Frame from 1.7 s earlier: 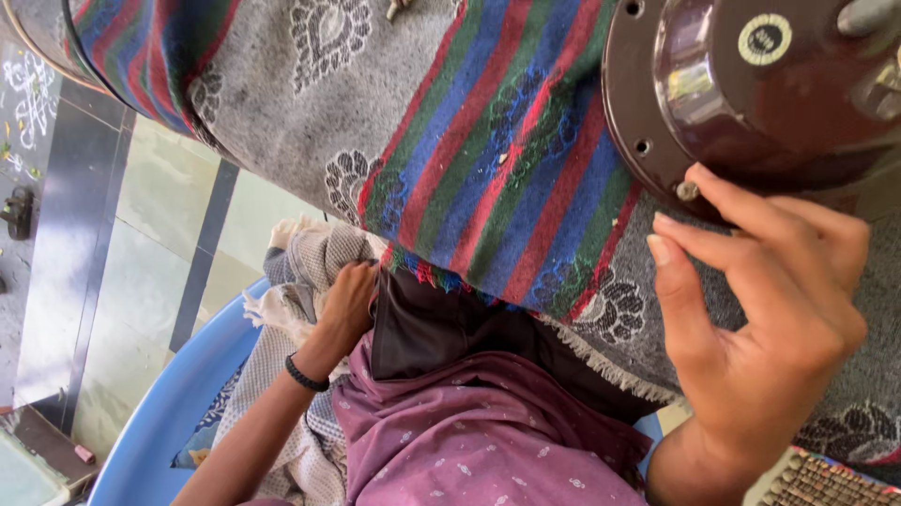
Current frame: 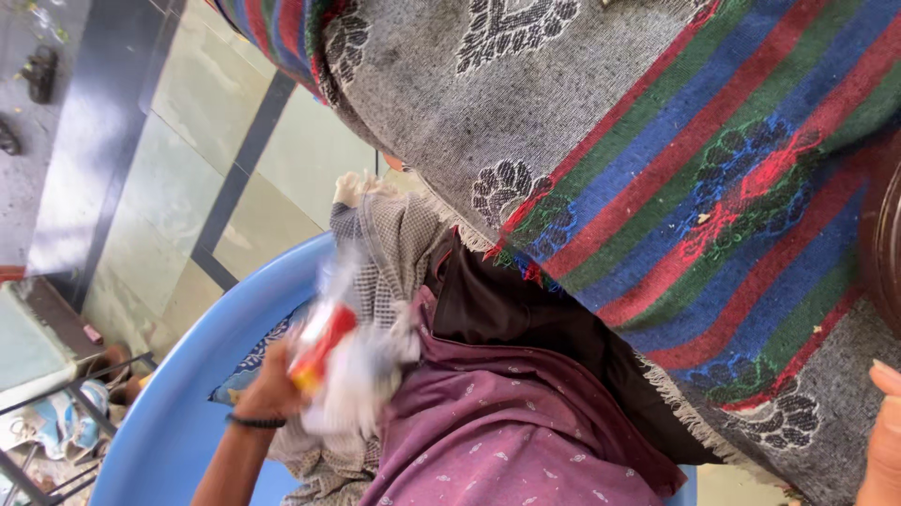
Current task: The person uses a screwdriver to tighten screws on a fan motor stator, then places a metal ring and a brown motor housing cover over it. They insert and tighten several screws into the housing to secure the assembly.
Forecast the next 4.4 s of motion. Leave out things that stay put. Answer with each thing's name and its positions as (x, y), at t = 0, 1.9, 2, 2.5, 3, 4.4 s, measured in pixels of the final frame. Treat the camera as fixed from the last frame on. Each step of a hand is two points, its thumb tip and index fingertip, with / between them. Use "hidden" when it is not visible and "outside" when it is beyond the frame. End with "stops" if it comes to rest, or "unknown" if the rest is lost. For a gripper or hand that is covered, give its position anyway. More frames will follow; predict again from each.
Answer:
brown fan motor housing: (884, 232) outside outside outside outside outside
left hand: (323, 348)/(344, 341) outside outside outside outside outside
right hand: (854, 395)/(842, 381) outside outside outside outside outside

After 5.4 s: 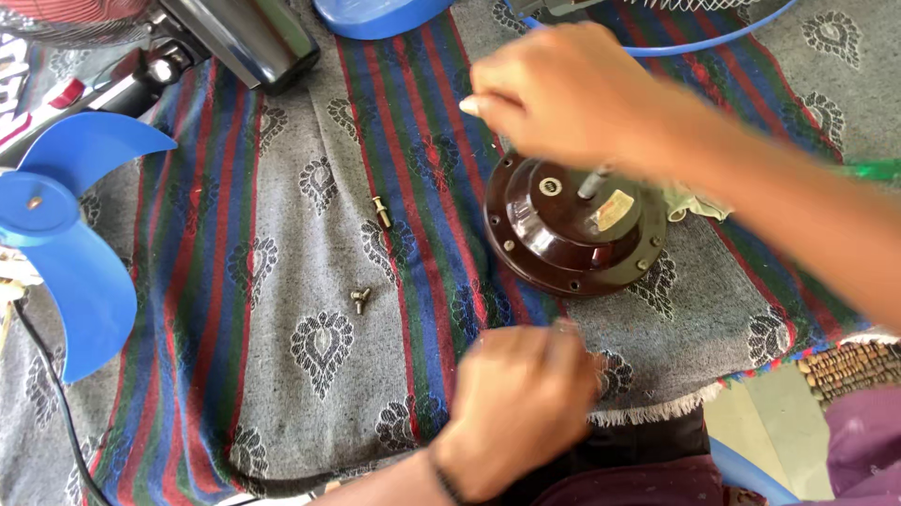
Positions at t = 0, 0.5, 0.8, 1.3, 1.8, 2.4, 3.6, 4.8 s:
brown fan motor housing: (574, 219) (561, 208) (552, 197) (565, 191) (556, 194) (579, 213) (563, 208) (560, 200)
left hand: (596, 366)/(576, 341) (511, 140)/(516, 131) (482, 167)/(468, 163) (591, 284)/(539, 246) (476, 230)/(466, 209) (599, 294)/(521, 235) (550, 142)/(554, 117) (662, 322)/(663, 243)
right hand: (469, 112)/(502, 109) (506, 271)/(498, 263) (530, 281)/(526, 271) (638, 168)/(652, 164) (546, 122)/(550, 120) (515, 164)/(523, 156) (501, 264)/(502, 263) (595, 154)/(613, 154)

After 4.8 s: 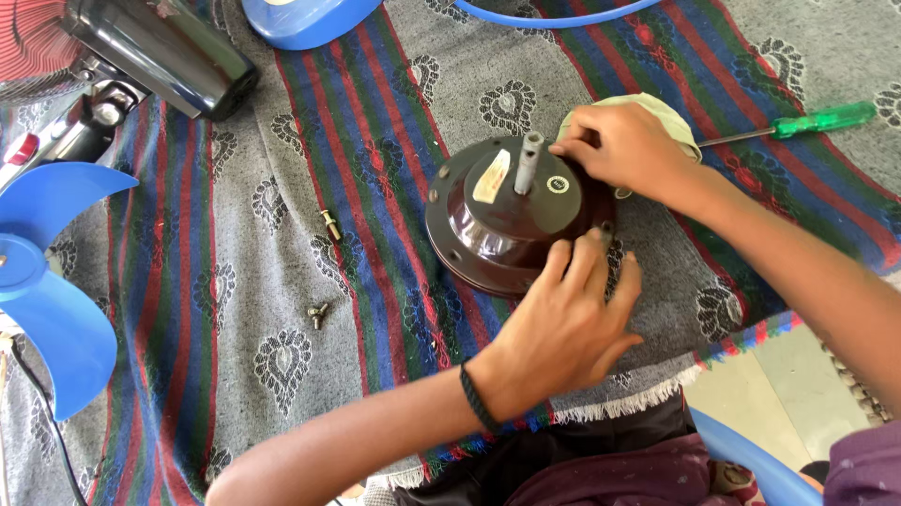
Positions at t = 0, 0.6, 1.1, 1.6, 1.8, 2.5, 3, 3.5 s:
brown fan motor housing: (518, 211) (523, 225) (515, 218) (514, 221) (512, 230) (497, 210) (505, 218) (500, 222)
left hand: (634, 341)/(624, 254) (655, 261)/(617, 189) (435, 205)/(426, 178) (456, 274)/(429, 241) (491, 315)/(455, 282) (438, 324)/(434, 323) (453, 197)/(460, 169) (484, 244)/(428, 232)
right hand: (557, 151)/(578, 147) (473, 176)/(476, 165) (464, 163)/(460, 159) (441, 203)/(446, 194) (431, 235)/(438, 219) (472, 294)/(450, 282) (456, 301)/(443, 264) (535, 302)/(550, 301)

